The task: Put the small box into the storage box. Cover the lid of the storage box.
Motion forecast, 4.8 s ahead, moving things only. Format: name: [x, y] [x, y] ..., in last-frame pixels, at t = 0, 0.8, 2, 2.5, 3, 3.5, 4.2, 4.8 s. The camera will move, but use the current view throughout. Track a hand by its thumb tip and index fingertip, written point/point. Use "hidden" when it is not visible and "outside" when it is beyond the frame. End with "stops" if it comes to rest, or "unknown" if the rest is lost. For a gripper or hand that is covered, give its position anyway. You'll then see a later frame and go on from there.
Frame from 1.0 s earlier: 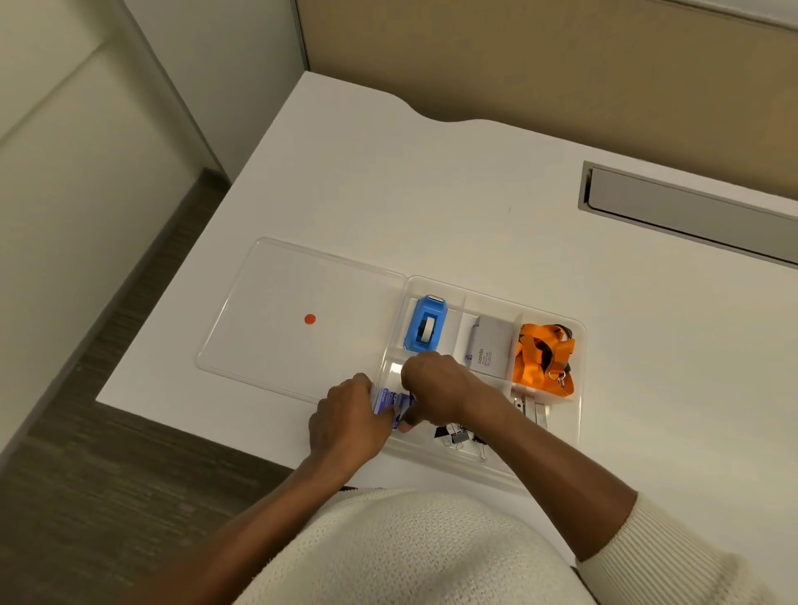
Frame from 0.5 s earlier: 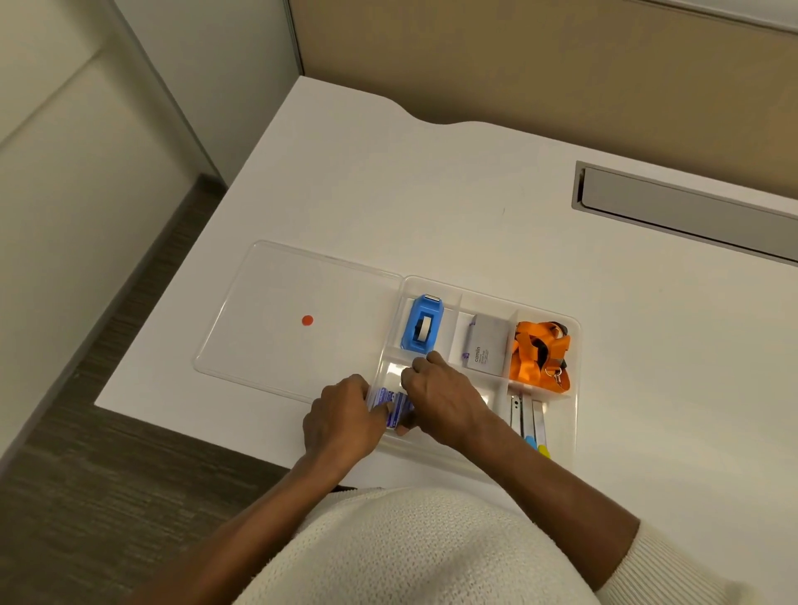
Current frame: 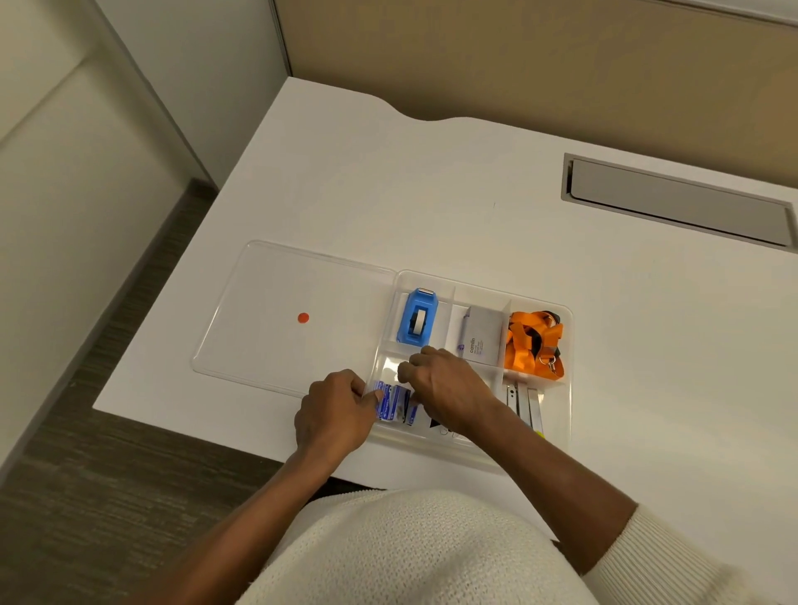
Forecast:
clear plastic lid with red dot: [301, 318] [298, 319] [269, 306] [357, 281] [481, 360] stops
left hand: [379, 389]/[364, 390] [279, 327]/[257, 328] [167, 294]/[173, 301] [245, 285]/[251, 280] [419, 369]/[382, 332] [405, 373]/[367, 333] [439, 391]/[386, 321] [455, 373]/[417, 292]
right hand: [402, 394]/[403, 373] [328, 364]/[331, 347] [280, 391]/[286, 346] [382, 330]/[437, 276] [505, 421]/[559, 374] [494, 421]/[541, 377] [514, 383]/[555, 351] [501, 365]/[556, 319]

